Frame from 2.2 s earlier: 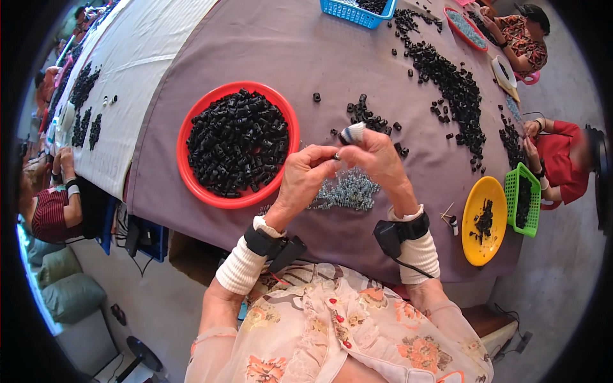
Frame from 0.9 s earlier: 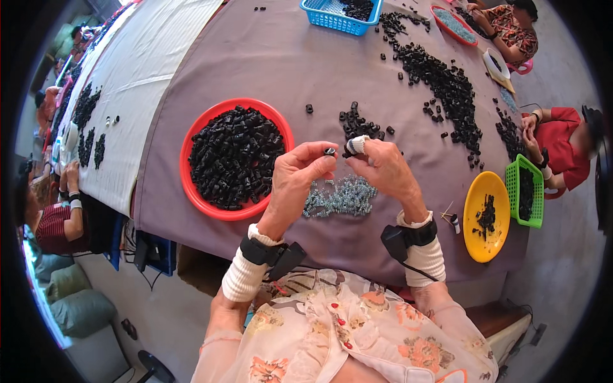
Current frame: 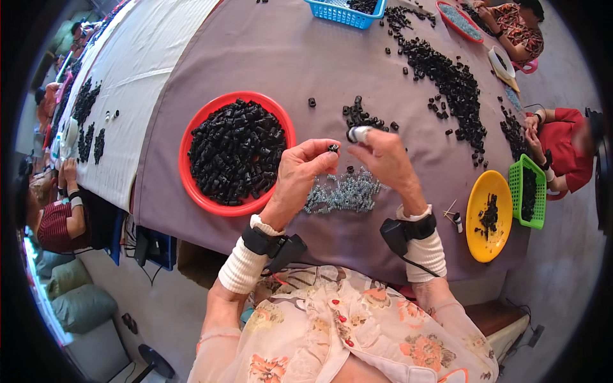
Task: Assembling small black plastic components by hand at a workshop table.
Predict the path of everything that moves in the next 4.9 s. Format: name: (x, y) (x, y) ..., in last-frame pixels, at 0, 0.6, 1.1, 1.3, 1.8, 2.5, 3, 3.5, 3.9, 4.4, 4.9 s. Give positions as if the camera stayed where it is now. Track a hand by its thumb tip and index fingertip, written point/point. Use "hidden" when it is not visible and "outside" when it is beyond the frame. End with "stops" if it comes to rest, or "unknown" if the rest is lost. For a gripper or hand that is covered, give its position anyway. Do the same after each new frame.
small black plastic component: (333, 148) (341, 154) (341, 155) (330, 149) (330, 153) (340, 146) (346, 143) (345, 142) (349, 145) stops
left hand: (333, 155)/(337, 146) (342, 161)/(344, 148) (340, 162)/(343, 151) (331, 157)/(332, 146) (331, 159)/(332, 151) (339, 152)/(343, 144) (345, 149)/(347, 140) (347, 149)/(348, 138) (348, 152)/(351, 139) stops
right hand: (348, 152)/(353, 143) (347, 150)/(350, 141) (347, 149)/(351, 141) (350, 157)/(355, 149) (351, 168)/(352, 164) (348, 152)/(353, 141) (356, 151)/(357, 140) (362, 149)/(370, 139) (361, 150)/(367, 140) (360, 152)/(366, 146) (364, 153)/(366, 149)

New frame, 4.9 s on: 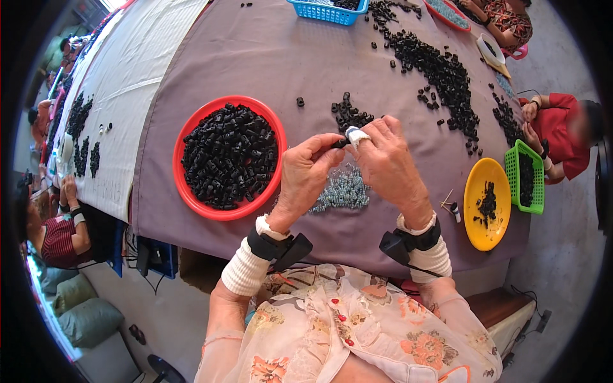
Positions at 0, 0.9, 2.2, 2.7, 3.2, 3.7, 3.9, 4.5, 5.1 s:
small black plastic component: (339, 144) (340, 149) (344, 155) (340, 156) hidden hidden hidden hidden hidden
left hand: (339, 153)/(340, 138) (334, 157)/(339, 148) (332, 149)/(341, 158) (336, 159)/(345, 164) (237, 136)/(258, 140) (291, 146)/(301, 147) (294, 147)/(302, 148) (283, 144)/(294, 143) (287, 146)/(295, 144)
right hand: (354, 149)/(357, 145) (356, 156)/(355, 154) (338, 164)/(354, 156) (335, 168)/(349, 160) (397, 132)/(402, 127) (383, 127)/(388, 116) (353, 133)/(356, 120) (396, 131)/(401, 126) (334, 128)/(335, 129)

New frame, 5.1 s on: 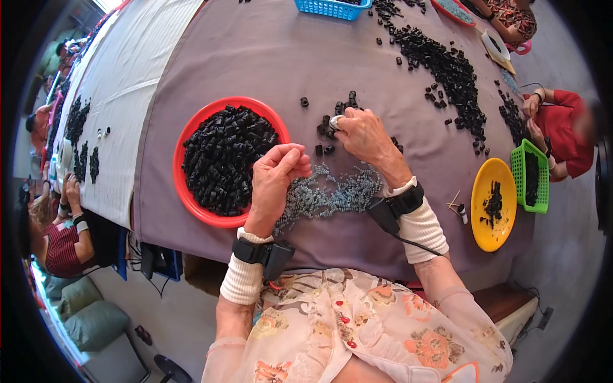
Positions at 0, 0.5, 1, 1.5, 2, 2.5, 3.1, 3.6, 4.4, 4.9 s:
small black plastic component: hidden (326, 142) (330, 150) (333, 160) (337, 165) (340, 168) (341, 169) (335, 164) (326, 162) (323, 162)
left hand: (292, 149)/(300, 147) (317, 144)/(322, 140) (321, 150)/(325, 144) (336, 167)/(334, 153) (336, 171)/(334, 159) (336, 175)/(336, 164) (340, 176)/(339, 165) (335, 172)/(334, 163) (324, 165)/(326, 158) (322, 164)/(324, 156)
right hand: (339, 128)/(340, 129) (332, 149)/(340, 143) (365, 160)/(367, 159) (342, 163)/(345, 154) (343, 168)/(350, 162) (345, 173)/(353, 165) (348, 170)/(351, 163) (342, 128)/(347, 125) (337, 174)/(343, 164) (333, 172)/(340, 162)

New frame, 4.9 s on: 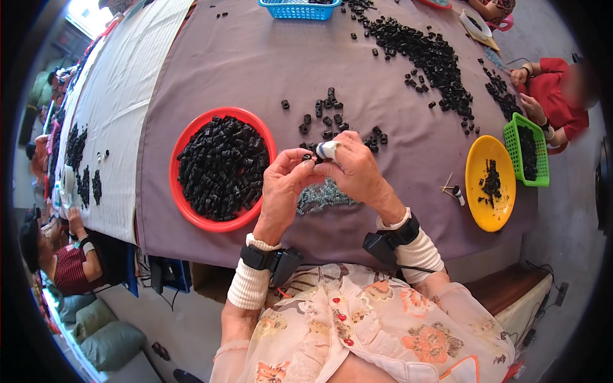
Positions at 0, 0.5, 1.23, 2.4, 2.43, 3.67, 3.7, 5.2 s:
small black plastic component: (307, 158) (313, 153) (319, 148) (324, 151) (324, 151) (329, 153) (329, 153) hidden
left hand: (307, 160)/(308, 152) (313, 157)/(313, 148) (321, 153)/(323, 143) (321, 159)/(322, 146) (321, 159)/(322, 146) (313, 151)/(327, 159) (312, 151)/(327, 160) (262, 158)/(272, 166)
right hand: (318, 167)/(324, 156) (328, 161)/(331, 151) (328, 153)/(334, 141) (337, 157)/(338, 153) (337, 158)/(338, 153) (325, 162)/(337, 152) (325, 162)/(337, 152) (295, 112)/(302, 101)

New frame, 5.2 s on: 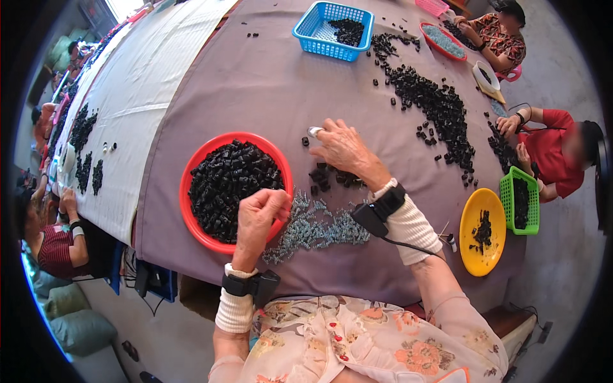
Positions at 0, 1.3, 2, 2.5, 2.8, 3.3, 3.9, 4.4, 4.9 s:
blue plastic basket: (333, 31) (333, 31) (323, 63) (324, 74) stops
handful of black plastic parts: hidden hidden hidden hidden (342, 75) (337, 76) (389, 110) (408, 168) (408, 168)
left hand: (281, 192)/(288, 199) (314, 208)/(322, 210) (316, 208)/(324, 211) (317, 214)/(325, 217) (318, 212)/(325, 215) (317, 210)/(324, 213) (339, 208)/(346, 206) (346, 187)/(341, 163) (363, 196)/(350, 165)
right hand: (314, 150)/(321, 140) (357, 65)/(366, 50) (340, 119)/(342, 103) (338, 80)/(341, 52) (338, 90)/(335, 66) (332, 82)/(326, 76) (387, 120)/(381, 111) (402, 174)/(399, 165) (401, 172)/(398, 163)

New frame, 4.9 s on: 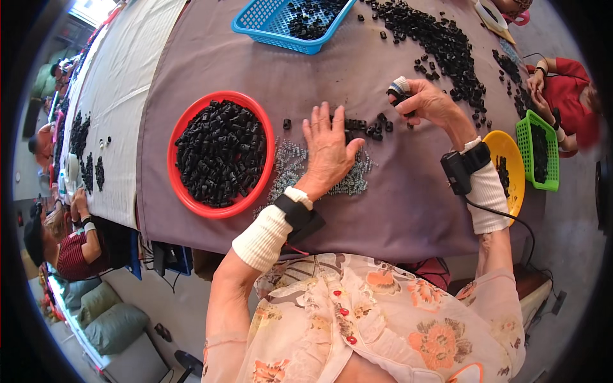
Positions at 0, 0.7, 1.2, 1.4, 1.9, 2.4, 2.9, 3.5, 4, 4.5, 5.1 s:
blue plastic basket: (294, 19) (294, 19) (297, 11) (283, 17) (452, 29) (478, 46) (522, 48) stops
handful of black plastic parts: (402, 102) (327, 106) (319, 122) stops
left hand: (358, 140)/(338, 107) (333, 148)/(325, 125) (353, 168)/(352, 147) (342, 170)/(341, 149) (346, 170)/(344, 151) (317, 158)/(318, 139) (283, 156)/(283, 144) (286, 154)/(290, 148) (327, 150)/(328, 143) (313, 157)/(315, 149) (304, 162)/(305, 154)
right hand: (397, 109)/(393, 100) (330, 120)/(326, 112) (322, 48)/(318, 40) (309, 46)/(302, 42) (477, 68)/(479, 58) (493, 86)/(495, 66) (353, 131)/(358, 127) (368, 104)/(370, 100) (360, 114)/(362, 109) (396, 28)/(409, 17) (386, 35)/(396, 28)

